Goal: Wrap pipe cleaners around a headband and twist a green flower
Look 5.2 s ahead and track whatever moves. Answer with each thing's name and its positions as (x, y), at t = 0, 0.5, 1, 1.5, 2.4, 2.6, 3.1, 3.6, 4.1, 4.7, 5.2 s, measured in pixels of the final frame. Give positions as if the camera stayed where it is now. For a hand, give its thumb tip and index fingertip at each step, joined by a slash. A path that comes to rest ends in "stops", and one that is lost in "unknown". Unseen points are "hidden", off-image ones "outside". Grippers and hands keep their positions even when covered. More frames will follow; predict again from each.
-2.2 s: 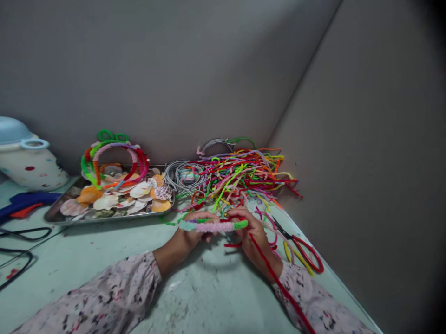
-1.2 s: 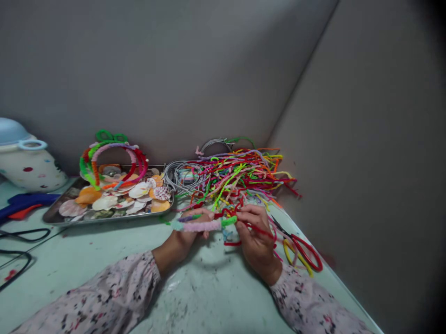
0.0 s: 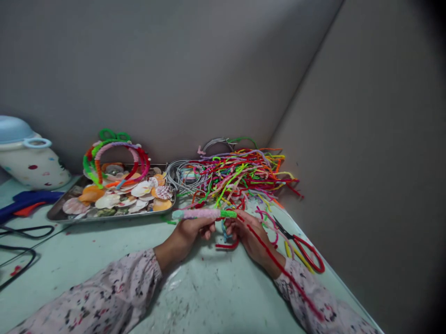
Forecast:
multicolored pipe-cleaner-wrapped headband: (204, 213) (210, 231) (219, 252) (214, 251) (208, 231) (208, 231) (206, 249) (207, 258) (207, 256) (208, 264) (209, 271)
long red pipe cleaner: (275, 261) (282, 245) (272, 220) (271, 229) (278, 206) (277, 204) (274, 212) (258, 201) (265, 206) (256, 204) (246, 203)
left hand: (214, 216)/(215, 224) (217, 221)/(219, 228) (222, 225)/(222, 229) (221, 222)/(220, 228) (216, 221)/(217, 227) (216, 222)/(218, 226) (220, 220)/(220, 225) stops
right hand: (235, 216)/(227, 219) (230, 221)/(226, 224) (229, 219)/(230, 234) (230, 221)/(229, 227) (228, 227)/(227, 219) (228, 227)/(227, 220) (228, 225)/(227, 220) stops

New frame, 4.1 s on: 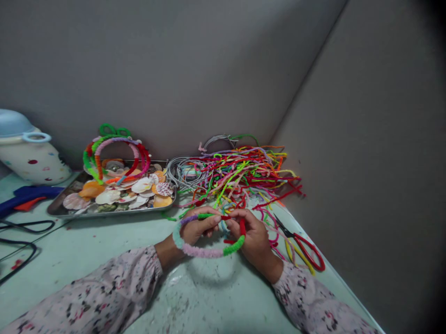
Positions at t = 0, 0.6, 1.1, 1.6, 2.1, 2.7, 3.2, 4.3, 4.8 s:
multicolored pipe-cleaner-wrapped headband: (208, 252) (208, 260) (209, 267) (209, 264) (209, 264) (204, 249) (193, 203) (205, 176) (205, 176)
long red pipe cleaner: (266, 204) (257, 202) (247, 201) (248, 203) (249, 206) (248, 202) (256, 199) (277, 224) (277, 227)

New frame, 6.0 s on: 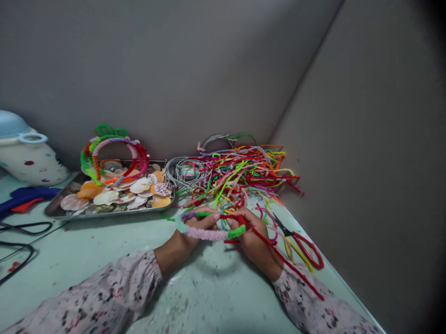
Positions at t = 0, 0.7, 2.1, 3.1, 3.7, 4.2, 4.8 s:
multicolored pipe-cleaner-wrapped headband: (209, 235) (208, 256) (209, 264) (211, 261) (204, 240) (199, 228) (202, 214)
long red pipe cleaner: (279, 255) (282, 265) (277, 224) (279, 222) (282, 231) (289, 241) (284, 229)
right hand: (231, 220)/(229, 220) (228, 222)/(229, 220) (231, 216)/(230, 219) (233, 215)/(230, 220) (232, 223)/(231, 211) (231, 223)/(230, 222) (229, 222)/(228, 218)

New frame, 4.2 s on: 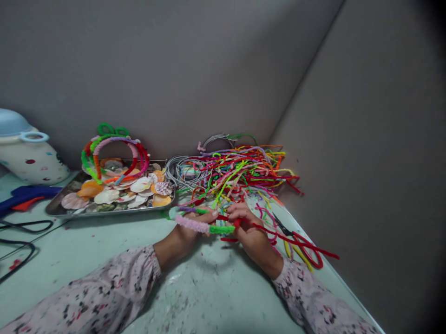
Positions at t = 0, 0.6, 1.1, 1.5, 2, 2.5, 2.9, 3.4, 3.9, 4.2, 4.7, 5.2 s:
multicolored pipe-cleaner-wrapped headband: (199, 226) (202, 212) (199, 240) (198, 248) (195, 242) (199, 252) (208, 272) (220, 278) (221, 290) (224, 285) (229, 286) (231, 279)
long red pipe cleaner: (289, 240) (284, 228) (275, 217) (271, 216) (273, 226) (273, 224) (271, 221) (270, 217) (268, 219) (268, 217) (264, 214) (260, 212)
left hand: (218, 213)/(215, 220) (214, 216)/(215, 221) (219, 212)/(216, 219) (221, 212)/(216, 219) (219, 211)/(215, 219) (220, 212)/(219, 219) (221, 212)/(223, 218) (221, 216)/(224, 216) (221, 217)/(224, 219) (221, 219)/(224, 218) (222, 220)/(229, 215) (222, 220)/(229, 216)

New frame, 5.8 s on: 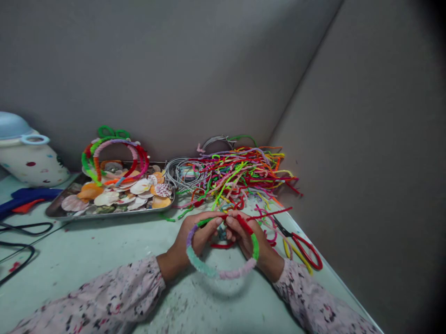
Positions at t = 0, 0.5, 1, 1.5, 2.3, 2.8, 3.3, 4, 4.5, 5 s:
multicolored pipe-cleaner-wrapped headband: (223, 275) (221, 274) (205, 224) (206, 178) (212, 170) (216, 186) (212, 195) (211, 199) (210, 202) (210, 209)
long red pipe cleaner: (261, 216) (261, 215) (268, 224) (268, 231) (264, 213) (262, 212) (267, 222) (266, 226) (262, 226) (260, 214)
left hand: (221, 219)/(227, 216) (222, 220)/(226, 218) (214, 215)/(214, 225) (217, 212)/(216, 233) (220, 213)/(217, 230) stops

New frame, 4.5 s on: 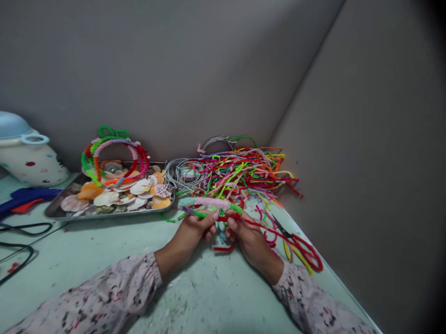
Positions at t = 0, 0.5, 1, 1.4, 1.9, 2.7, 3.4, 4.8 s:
multicolored pipe-cleaner-wrapped headband: (210, 201) (210, 209) (211, 183) (212, 199) (212, 198) (210, 208) (207, 197) (196, 226)
long red pipe cleaner: (263, 226) (260, 214) (256, 205) (244, 203) (242, 201) (246, 202) (235, 218) (234, 225)
right hand: (230, 220)/(227, 216) (233, 217)/(230, 221) (230, 217)/(227, 225) (229, 218)/(228, 228) (230, 218)/(227, 226) (228, 220)/(228, 227) (226, 224)/(228, 222) (234, 229)/(229, 221)

